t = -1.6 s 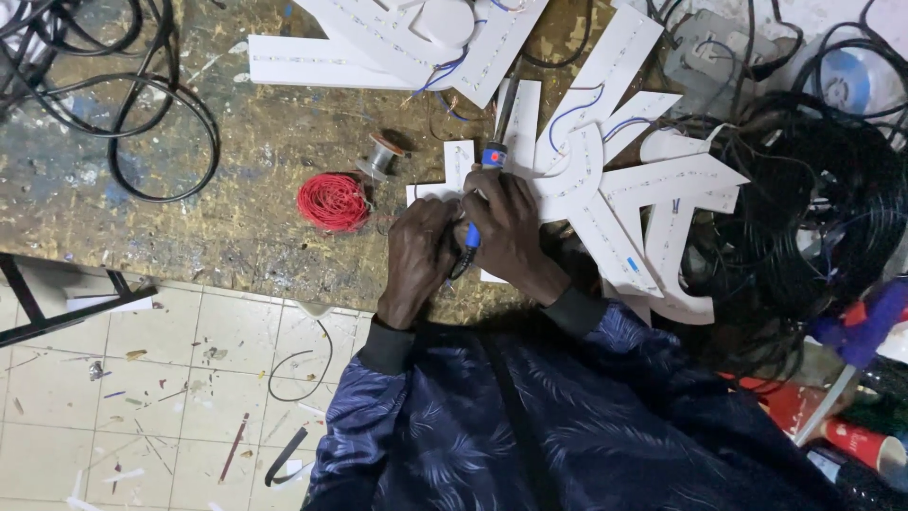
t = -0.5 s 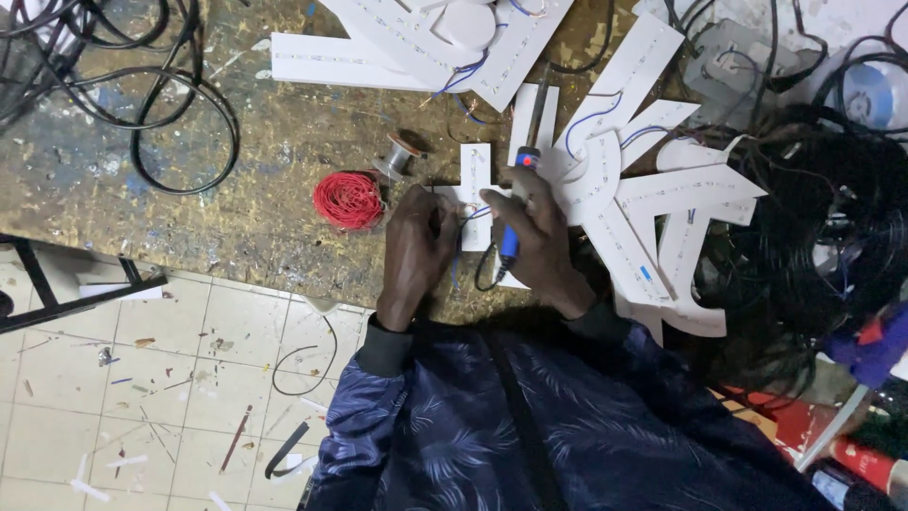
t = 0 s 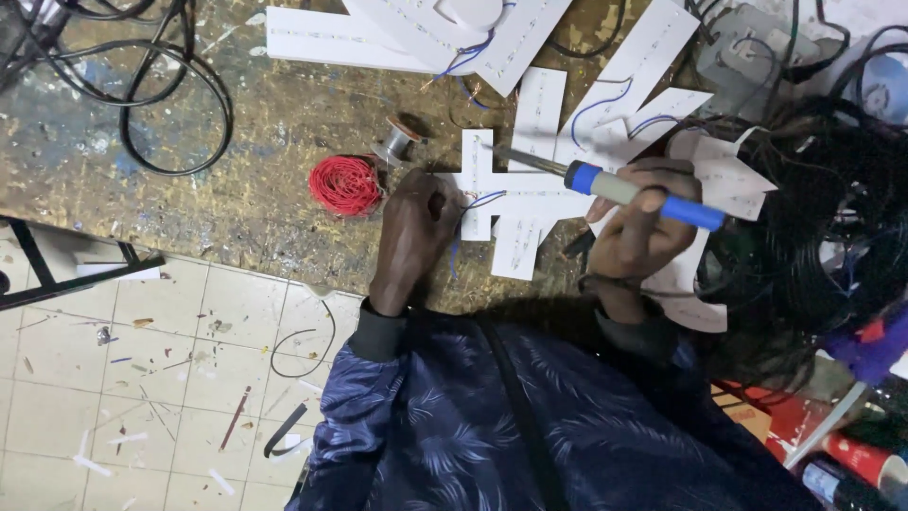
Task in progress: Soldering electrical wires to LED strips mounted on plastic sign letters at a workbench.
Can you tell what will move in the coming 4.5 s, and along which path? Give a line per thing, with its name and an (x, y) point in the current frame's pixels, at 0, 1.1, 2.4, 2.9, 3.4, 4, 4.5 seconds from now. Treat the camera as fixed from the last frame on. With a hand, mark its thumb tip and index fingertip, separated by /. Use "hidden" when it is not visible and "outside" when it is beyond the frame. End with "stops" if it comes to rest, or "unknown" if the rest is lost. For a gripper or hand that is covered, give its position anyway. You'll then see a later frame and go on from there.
blue and grey soldering iron: (582, 177) (538, 149) (552, 155) (586, 170) (558, 195) (536, 191) (536, 191)
right hand: (655, 183)/(637, 183) (505, 208)/(477, 200) (509, 208)/(477, 191) (620, 210)/(633, 178) (643, 179)/(614, 185) (602, 171)/(586, 178) (599, 172)/(583, 184)

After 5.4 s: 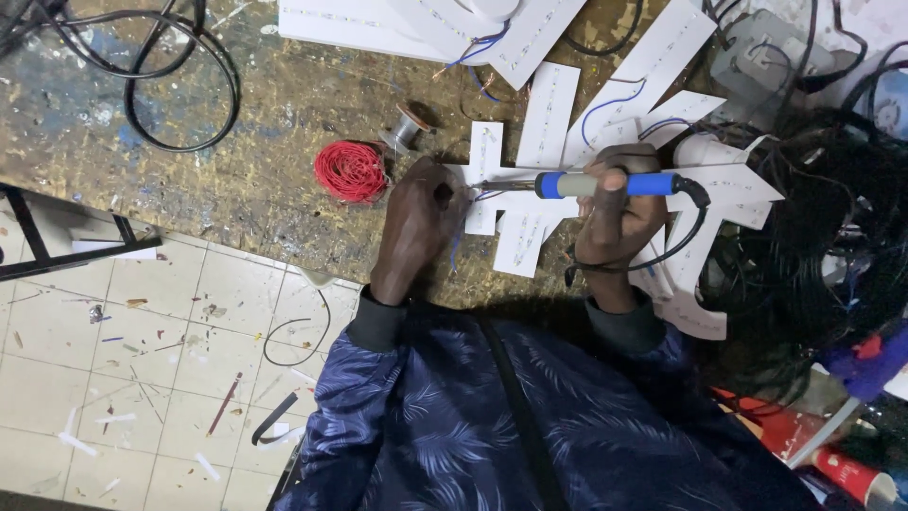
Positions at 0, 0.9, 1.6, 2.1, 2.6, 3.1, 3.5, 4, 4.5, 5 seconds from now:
blue and grey soldering iron: (549, 185) (572, 149) (535, 142) (533, 144) (532, 144) (545, 143) (504, 160) (469, 128) (518, 4) outside
thin blue wire lead: (484, 196) (484, 192) (470, 197) (469, 200) (472, 197) (456, 186) stops
left hand: (468, 193)/(456, 192) (465, 191)/(456, 191) (470, 193)/(456, 196) (468, 194)/(459, 192) (469, 193)/(459, 188) (453, 218)/(444, 174) (521, 248)/(522, 226) (504, 201)/(500, 199) (537, 102)/(514, 104) outside
right hand: (618, 168)/(601, 172) (519, 201)/(500, 194) (506, 199)/(480, 194) (505, 198)/(480, 193) (507, 196)/(479, 195) (516, 199)/(483, 174) (499, 237)/(475, 209) (614, 256)/(614, 258) (521, 94)/(499, 51) outside

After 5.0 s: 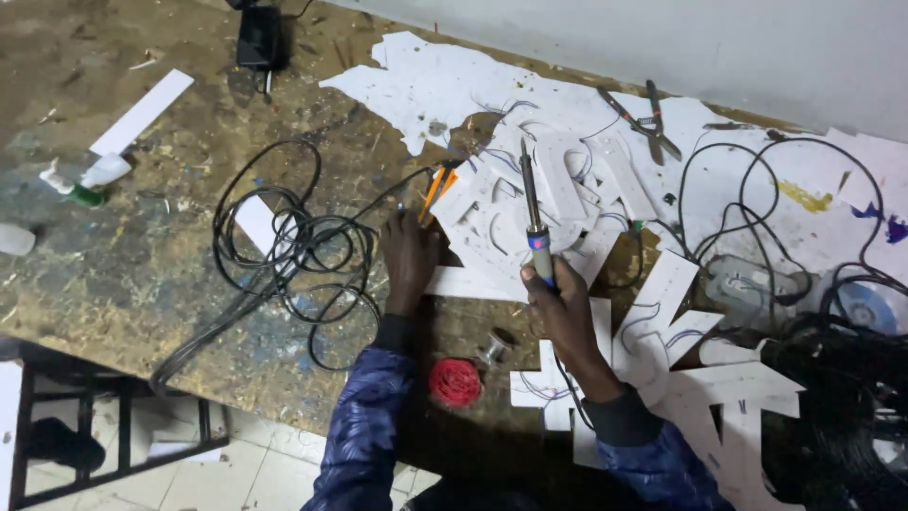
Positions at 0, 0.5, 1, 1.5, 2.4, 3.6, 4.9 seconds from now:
blue and grey soldering iron: (538, 240) (554, 261) (611, 361) (678, 426) (672, 445) (633, 425) (593, 417)
orange utility knife: (434, 196) (422, 206) (569, 376) (629, 446) (655, 468) (633, 453) (590, 434)
thin blue wire lead: (536, 389) (536, 389) (536, 389) (536, 389) (536, 389) (556, 397) (550, 408)
left hand: (436, 237)/(417, 218) (394, 228)/(391, 216) (551, 379)/(551, 327) (623, 448)/(610, 391) (641, 445)/(636, 419) (535, 406)/(542, 393) (540, 404)/(542, 402)
right hand: (529, 267)/(525, 275) (533, 285)/(526, 277) (588, 401)/(572, 359) (626, 455)/(624, 435) (649, 471)/(630, 456) (626, 459)/(617, 445) (601, 453)/(595, 422)

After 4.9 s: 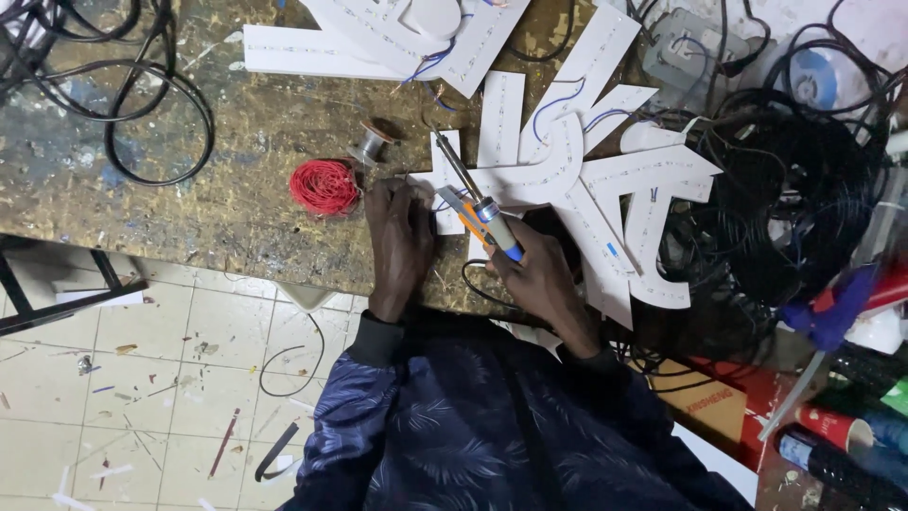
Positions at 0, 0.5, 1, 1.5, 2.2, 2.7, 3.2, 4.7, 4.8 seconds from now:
blue and grey soldering iron: (487, 212) (482, 214) (486, 211) (518, 206) (521, 175) (504, 170) (497, 171) (489, 179) (487, 179)
orange utility knife: (475, 227) (466, 230) (473, 233) (507, 235) (524, 228) (542, 221) stops
white plastic letter t with LED strip: (499, 185) (499, 185) (499, 185) (499, 185) (487, 186) (476, 186) (466, 184) stops
thin blue wire lead: (441, 207) (438, 208) (438, 209) (443, 200) (462, 196) stops
left hand: (426, 202)/(428, 200) (424, 201)/(426, 201) (424, 201)/(425, 203) (406, 196)/(409, 198) (465, 215)/(465, 219) (461, 212)/(469, 216) (463, 207)/(467, 211) (457, 210)/(460, 207) (456, 211)/(460, 207)
right hand: (492, 248)/(490, 218) (488, 249)/(486, 222) (495, 248)/(490, 223) (509, 241)/(505, 219) (490, 212)/(492, 198) (482, 214)/(485, 201) (479, 207)/(478, 202) stops

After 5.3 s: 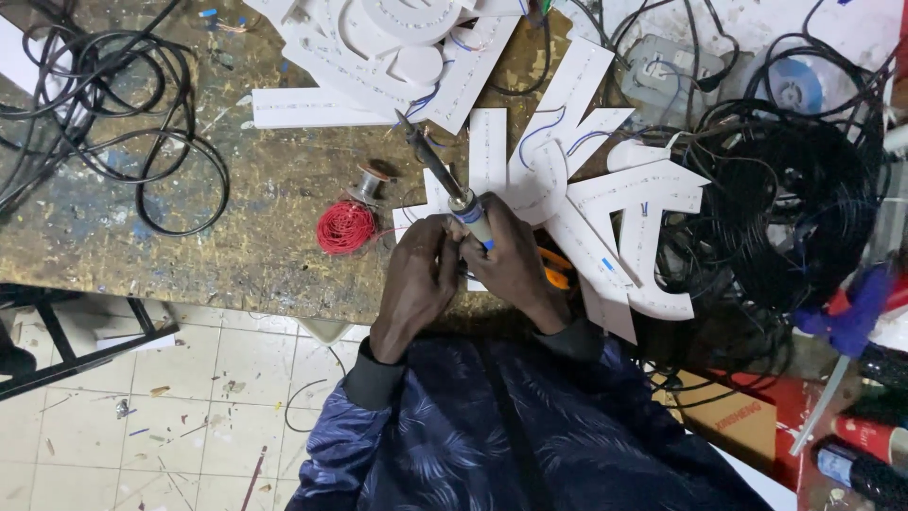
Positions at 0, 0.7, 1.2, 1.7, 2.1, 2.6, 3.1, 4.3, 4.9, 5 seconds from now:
blue and grey soldering iron: (467, 209) (529, 157) (552, 171) (525, 172) (514, 175) (534, 171) (564, 168) (543, 173) (567, 192) (569, 193)
white plastic letter t with LED strip: (444, 209) (489, 207) (489, 206) (487, 207) (485, 214) stops
left hand: (454, 234)/(458, 232) (429, 213)/(431, 210) (418, 216)/(428, 207) (427, 232)/(437, 225) (429, 245)/(439, 236) (424, 253)/(433, 241) (420, 240)/(425, 230) (421, 226)/(426, 223) (425, 221)/(437, 214) (429, 218)/(438, 213)
right hand: (471, 233)/(472, 225) (536, 194)/(562, 154) (535, 236)/(528, 206) (499, 226)/(519, 206) (503, 225)/(510, 211) (536, 231)/(540, 206) (594, 229)/(596, 176) (588, 196)/(575, 175) (622, 218)/(599, 199) (621, 219)/(599, 202)

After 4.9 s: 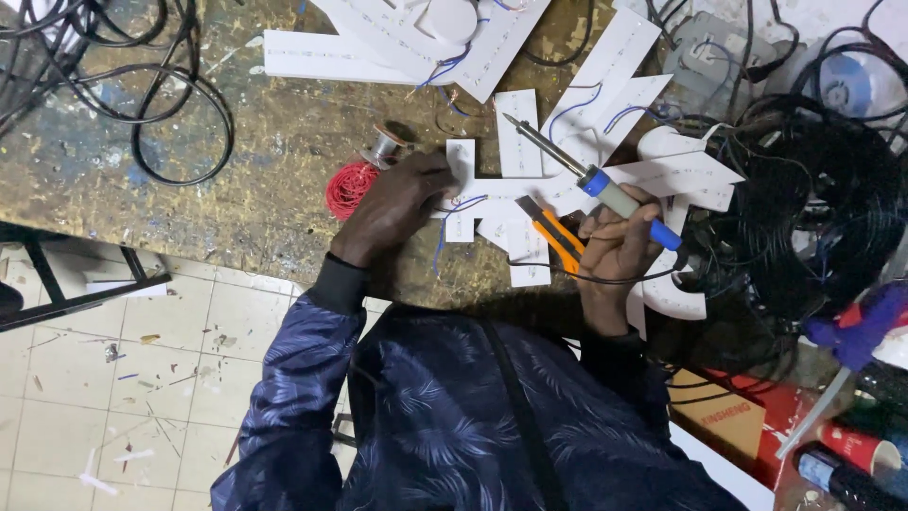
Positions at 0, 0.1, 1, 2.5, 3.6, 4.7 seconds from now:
blue and grey soldering iron: (594, 182) (597, 183) (579, 212) (527, 220) (573, 214) (584, 192)
right hand: (651, 215)/(627, 192) (649, 216)/(626, 195) (623, 230)/(600, 271) (568, 218)/(559, 221) (595, 212)/(588, 223) (625, 226)/(619, 213)

